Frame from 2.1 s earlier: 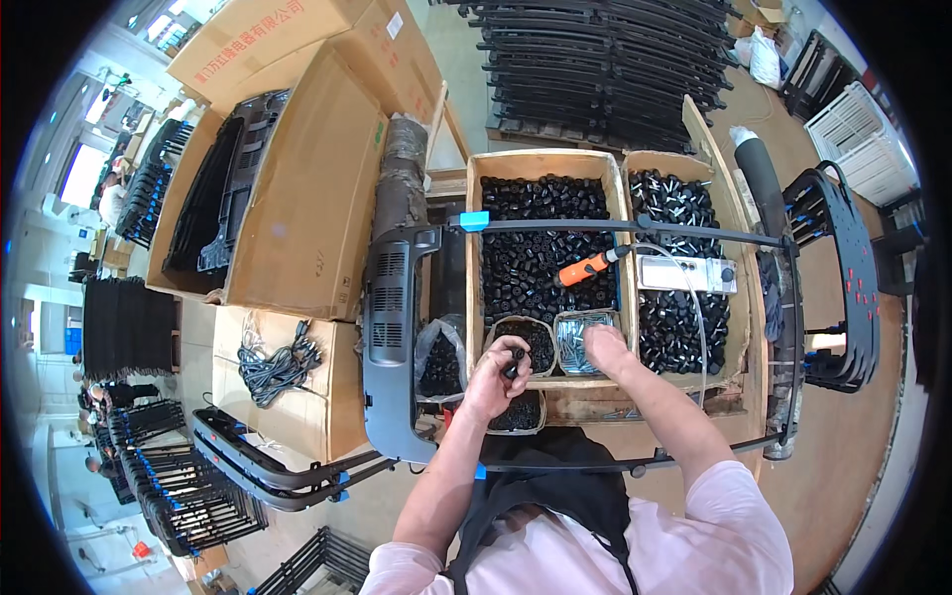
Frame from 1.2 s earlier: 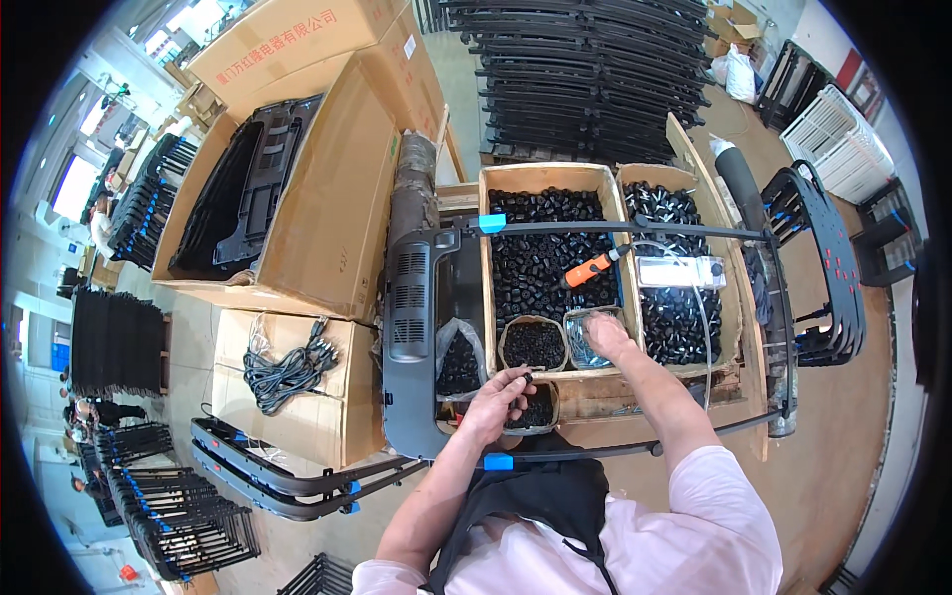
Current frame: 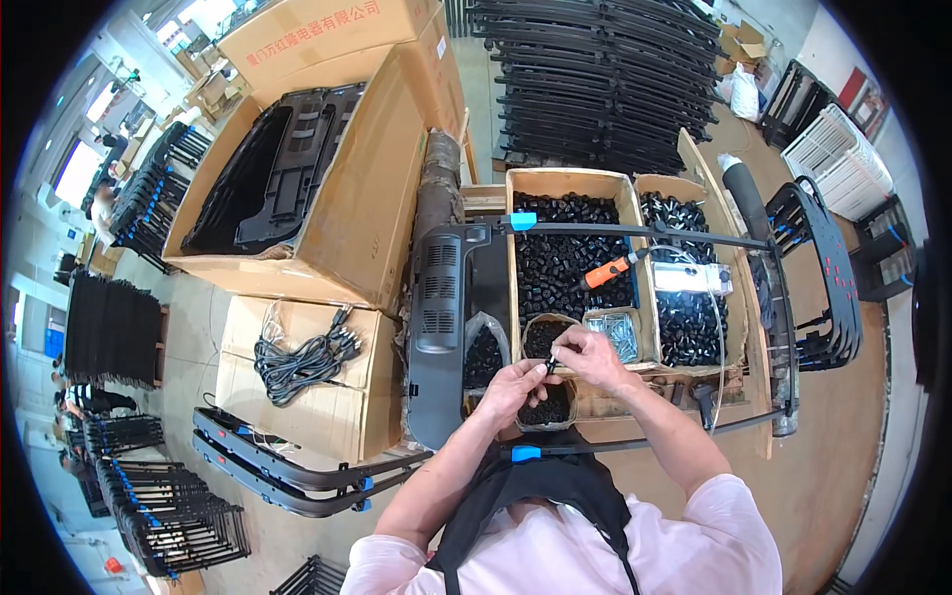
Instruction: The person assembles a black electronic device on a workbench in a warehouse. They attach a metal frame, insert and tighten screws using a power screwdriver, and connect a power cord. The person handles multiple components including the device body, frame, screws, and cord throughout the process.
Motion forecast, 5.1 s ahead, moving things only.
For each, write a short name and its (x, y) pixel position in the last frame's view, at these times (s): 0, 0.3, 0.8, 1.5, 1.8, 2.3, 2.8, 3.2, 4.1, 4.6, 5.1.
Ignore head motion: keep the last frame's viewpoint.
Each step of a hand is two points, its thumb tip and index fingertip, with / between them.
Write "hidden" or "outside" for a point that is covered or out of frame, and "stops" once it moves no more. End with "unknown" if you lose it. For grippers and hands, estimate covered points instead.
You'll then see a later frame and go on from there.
small black plastic clip: (550, 364) (527, 369) (445, 385) hidden hidden hidden hidden hidden hidden hidden hidden
small black plastic clip: hidden hidden hidden hidden (443, 392) (459, 382) (437, 306) (423, 275) hidden hidden hidden
left hand: (543, 368)/(550, 367) (523, 371)/(534, 378) (454, 407)/(462, 399) (429, 418)/(443, 410) (435, 396)/(448, 387) (451, 382)/(466, 380) (447, 362)/(472, 359) (462, 386)/(485, 384) (502, 384)/(516, 383) (528, 340)/(539, 344) (538, 324)/(553, 323)
right hand: (557, 353)/(558, 350) (534, 372)/(536, 362) (450, 390)/(444, 374) (434, 374)/(429, 366) (451, 379)/(447, 371) (461, 376)/(461, 370) (440, 314)/(437, 300) (425, 280)/(422, 270) (562, 340)/(557, 337) (557, 349)/(558, 350) (560, 341)/(551, 330)

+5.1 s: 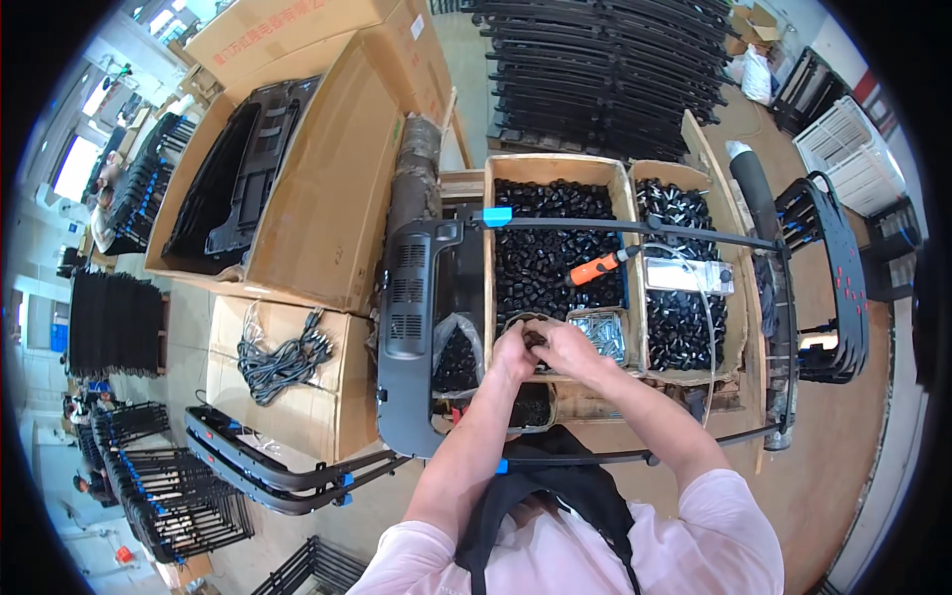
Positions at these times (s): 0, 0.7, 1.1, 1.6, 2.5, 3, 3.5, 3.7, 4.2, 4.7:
orange power screwdriver: (597, 268) (573, 259) (567, 254) (592, 287) (494, 280) (435, 277) (407, 246) (405, 244) (386, 238) (394, 257)
left hand: (518, 321)/(534, 320) (520, 357)/(530, 367) (514, 366)/(523, 361) (493, 326)/(508, 333) (422, 300)/(438, 296) (428, 305)/(443, 296) (434, 313)/(448, 305) (428, 311)/(442, 305) (415, 308)/(432, 304) (402, 297)/(415, 291)
right hand: (536, 345)/(527, 332) (569, 261)/(579, 243) (548, 264)/(560, 248) (565, 295)/(578, 261) unknown

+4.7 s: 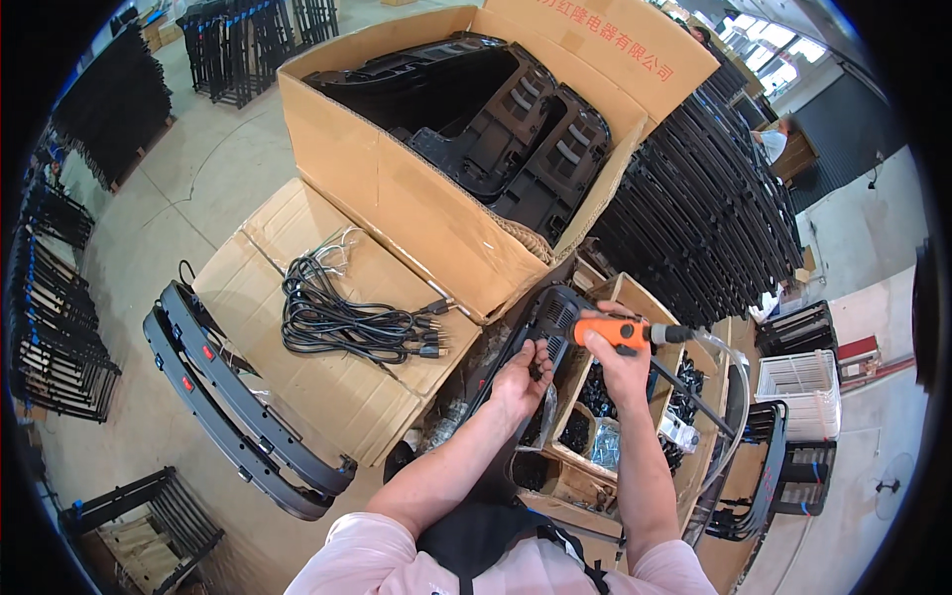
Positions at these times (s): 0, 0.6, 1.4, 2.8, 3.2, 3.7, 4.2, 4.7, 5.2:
orange power screwdriver: (611, 332) (615, 351) (580, 325) (584, 440) (546, 437) (524, 436) (556, 472) (534, 473) (508, 464)
left hand: (528, 341)/(543, 344) (530, 344)/(547, 346) (536, 397)/(547, 403) (500, 412)/(518, 411) (503, 445)/(518, 444) (487, 439)/(502, 437) (474, 430)/(489, 435) (471, 433)/(487, 428) (484, 442)/(501, 439)
right hand: (589, 335)/(603, 307) (593, 351)/(607, 325) (560, 329)/(572, 307) (561, 433)/(575, 399) (527, 431)/(538, 398) (506, 428)/(512, 402) (540, 464)/(553, 428) (515, 465)/(528, 432) (492, 459)/(496, 434)

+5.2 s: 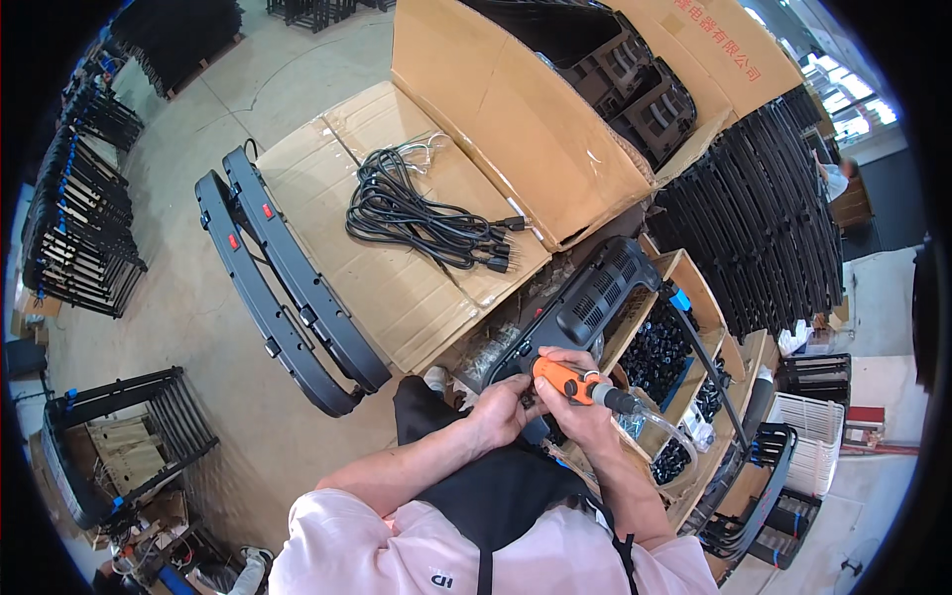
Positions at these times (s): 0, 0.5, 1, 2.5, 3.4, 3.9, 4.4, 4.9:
black metal frame with vented console: (576, 318) hidden hidden (550, 311) (547, 308) (421, 174) (320, 338) (322, 302)
orange power screwdriver: (570, 381) (678, 435) (632, 571) (585, 460) stops
left hand: (526, 374)/(544, 375) (559, 365)/(578, 377) (637, 397)/(631, 403) (572, 455)/(555, 443) (536, 476)/(543, 478) (282, 461)/(315, 445) (211, 308)/(214, 298) (242, 248)/(240, 238)
right hand: (541, 384)/(551, 359) (639, 441)/(665, 414) (609, 566)/(620, 559) (697, 377)/(701, 369) (760, 368)/(759, 367) outside/(786, 559) (379, 500)/(383, 485) (349, 431)/(357, 421)

